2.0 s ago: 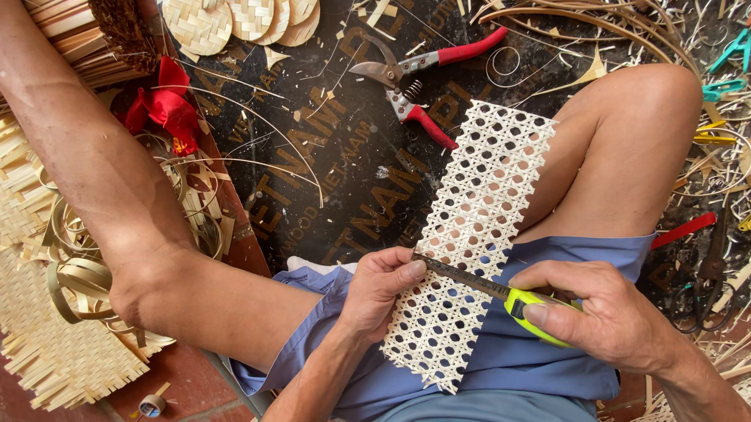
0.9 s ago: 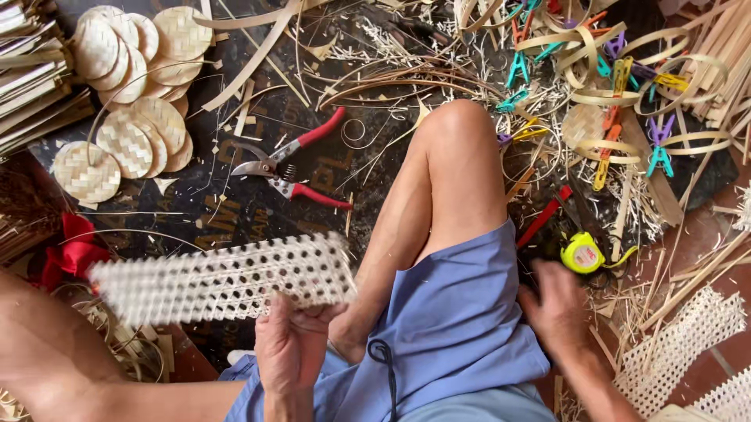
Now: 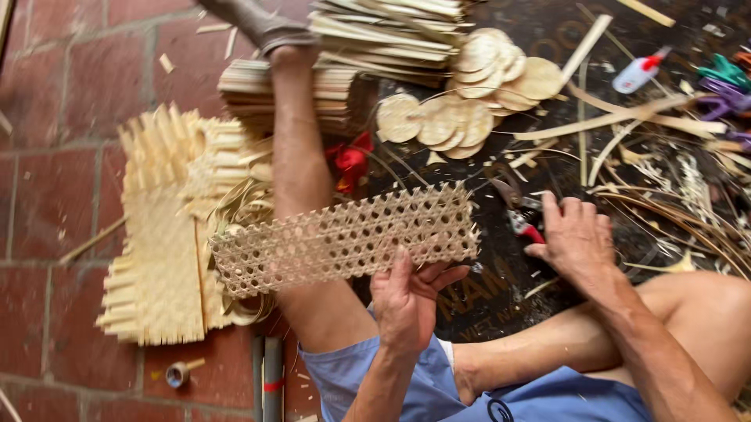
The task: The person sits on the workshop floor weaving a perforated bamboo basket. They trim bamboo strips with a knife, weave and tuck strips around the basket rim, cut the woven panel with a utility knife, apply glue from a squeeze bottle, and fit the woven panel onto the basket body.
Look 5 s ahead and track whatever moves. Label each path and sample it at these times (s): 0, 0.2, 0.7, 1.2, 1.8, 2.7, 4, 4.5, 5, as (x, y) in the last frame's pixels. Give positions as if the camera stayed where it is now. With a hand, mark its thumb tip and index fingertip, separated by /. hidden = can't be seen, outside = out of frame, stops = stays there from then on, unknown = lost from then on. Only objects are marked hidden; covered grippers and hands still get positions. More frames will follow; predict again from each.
perforated woven bamboo panel: (346, 239) (340, 225) (316, 249) (371, 232) (409, 226) (402, 233) (374, 297) (391, 309) (386, 292)
red-handled pruning shears: (523, 219) (527, 212) (603, 296) (550, 227) (562, 199) stops
large dark metal scissors: outside outside outside outside outside (598, 385) (525, 344) (532, 346) (526, 289)
left hand: (402, 252)/(421, 240) (390, 234)/(416, 226) (377, 261)/(393, 250) (405, 250)/(415, 229) (421, 255)/(431, 233) (473, 268)/(491, 271) (451, 315)/(464, 299) (458, 332)/(477, 319) (439, 320)/(452, 301)
right hand: (526, 254)/(546, 193) (538, 240)/(546, 202) (578, 304)/(625, 256) (525, 243)/(575, 209) outside outside/(581, 369) (506, 374)/(506, 338) (508, 367)/(503, 333) (515, 303)/(515, 281)

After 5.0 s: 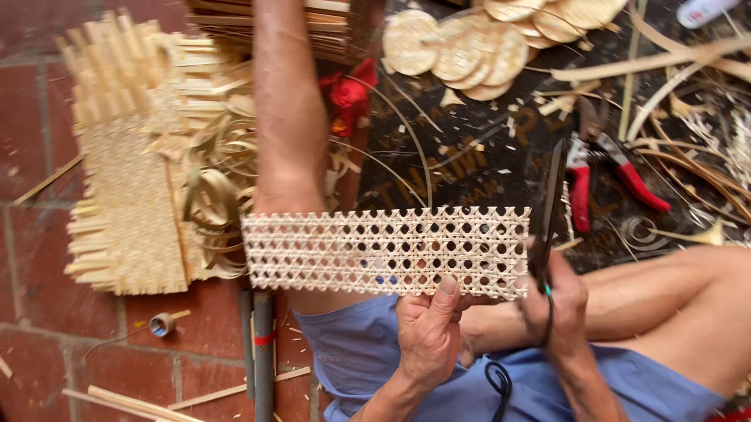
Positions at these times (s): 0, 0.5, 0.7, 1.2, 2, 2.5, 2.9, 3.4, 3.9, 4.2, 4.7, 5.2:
perforated woven bamboo panel: (387, 252) (320, 205) (353, 196) (367, 278) (366, 292) (360, 289) (333, 293) (332, 281) (301, 289) (311, 265) (348, 253) (350, 267)
large dark metal scissors: (542, 252) (556, 175) (579, 155) (549, 160) stops
thin bamboo ring: hidden hidden hidden hidden hidden hidden hidden hidden (192, 150) (294, 115) (367, 238) (353, 264)
left hand: (446, 284)/(461, 264) (385, 260)/(386, 234) (402, 259)/(404, 222) (304, 235)/(319, 209) (311, 279)/(314, 242) (379, 344)/(359, 283) (346, 299)/(318, 262) (360, 290)/(290, 255) (333, 319)/(260, 270) (351, 303)/(266, 241) (380, 270)/(298, 227) (379, 284)/(289, 253)
right hand: (524, 264)/(526, 241) (543, 201)/(581, 174) (563, 190)/(589, 168) (482, 344)/(456, 334) (392, 279)/(387, 266) (404, 275)/(389, 265) (375, 303)/(368, 270) (355, 247)/(338, 211) (219, 165)/(218, 159) (321, 93)/(313, 91) (377, 202)/(369, 194) (372, 214)/(360, 221)

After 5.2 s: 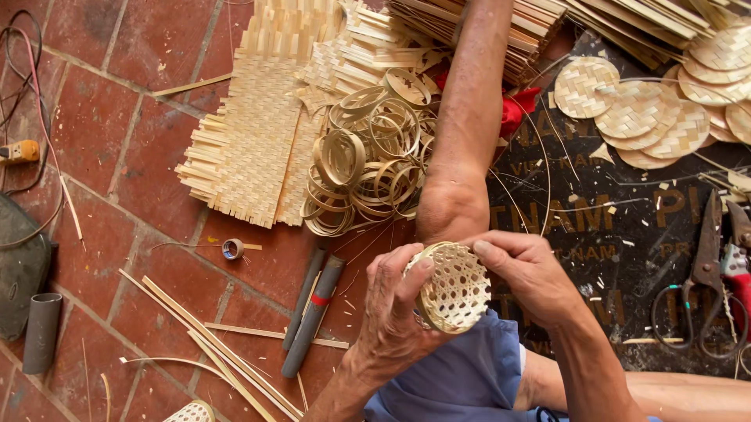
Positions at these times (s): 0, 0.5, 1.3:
perforated woven bamboo panel: (449, 288) (460, 260) (423, 345)
thin bamboo ring: (453, 287) (469, 252) hidden
left hand: (474, 317)/(428, 260) (485, 282)/(428, 221) (426, 377)/(416, 365)
right hand: (481, 246)/(462, 247) (460, 289)/(466, 267) (439, 358)/(433, 350)

